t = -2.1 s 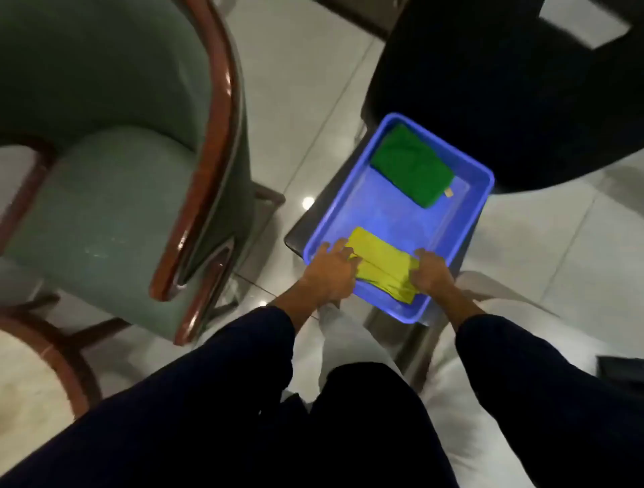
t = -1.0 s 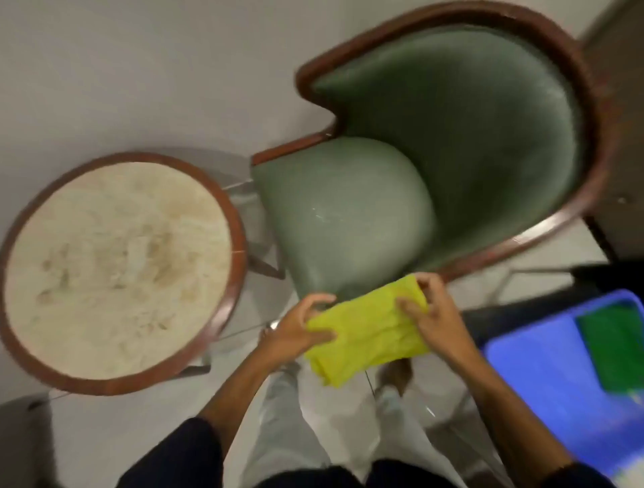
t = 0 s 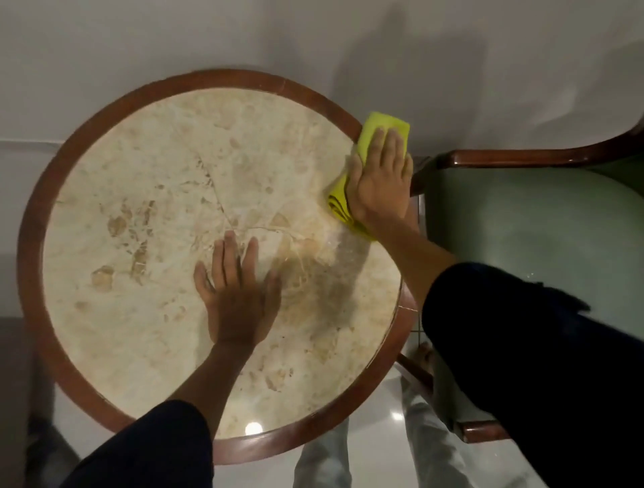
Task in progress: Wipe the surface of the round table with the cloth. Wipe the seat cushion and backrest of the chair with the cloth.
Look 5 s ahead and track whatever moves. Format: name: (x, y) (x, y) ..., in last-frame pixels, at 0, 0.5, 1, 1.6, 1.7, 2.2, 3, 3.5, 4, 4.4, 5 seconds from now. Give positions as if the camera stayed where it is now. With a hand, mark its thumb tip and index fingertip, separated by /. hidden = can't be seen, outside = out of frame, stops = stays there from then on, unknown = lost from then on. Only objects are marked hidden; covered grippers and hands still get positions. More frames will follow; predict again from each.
yellow cloth: (369, 173) (333, 295) (353, 264) (374, 301) (381, 301) (514, 357) (643, 303) (489, 356) (494, 263) (521, 380) outside
left hand: (270, 274)/(245, 243) (257, 270)/(242, 241) (259, 271)/(242, 242) (312, 274)/(295, 239) (348, 283)/(332, 226) (483, 363)/(461, 307) (446, 262)/(440, 223) (448, 258)/(444, 223) (450, 254)/(442, 223) (505, 343)/(532, 301) outside
right hand: (357, 158)/(384, 135) (318, 308)/(316, 268) (314, 269)/(326, 233) (386, 311)/(426, 273) (398, 338)/(443, 329) (565, 365)/(576, 362) (635, 290)/outside (483, 363)/(474, 333) (476, 268)/(481, 235) (534, 407)/(562, 380) outside

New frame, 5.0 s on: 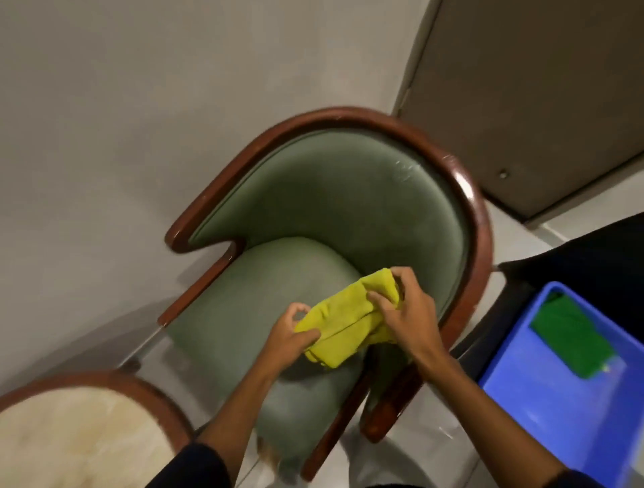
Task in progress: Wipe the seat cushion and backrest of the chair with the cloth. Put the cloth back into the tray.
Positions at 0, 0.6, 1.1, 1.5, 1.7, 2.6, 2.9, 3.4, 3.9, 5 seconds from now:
yellow cloth: (350, 318) (460, 228) (409, 170) (295, 133) (314, 157) (394, 170) (315, 166) (441, 249) (394, 389) (560, 444)
left hand: (320, 338)/(315, 323) (372, 219)/(367, 184) (276, 201)/(247, 145) (283, 203)/(244, 146) (283, 203)/(245, 150) (282, 210)/(252, 148) (274, 212)/(248, 152) (283, 227)/(256, 172) (404, 391)/(400, 381) (536, 443)/(525, 419)
right hand: (368, 296)/(382, 280) (431, 229)/(485, 204) (391, 158)/(416, 131) (291, 146)/(273, 123) (322, 182)/(300, 155) (377, 197)/(377, 154) (319, 193)/(293, 170) (431, 257)/(423, 239) (422, 352)/(388, 343) (596, 480)/(579, 460)

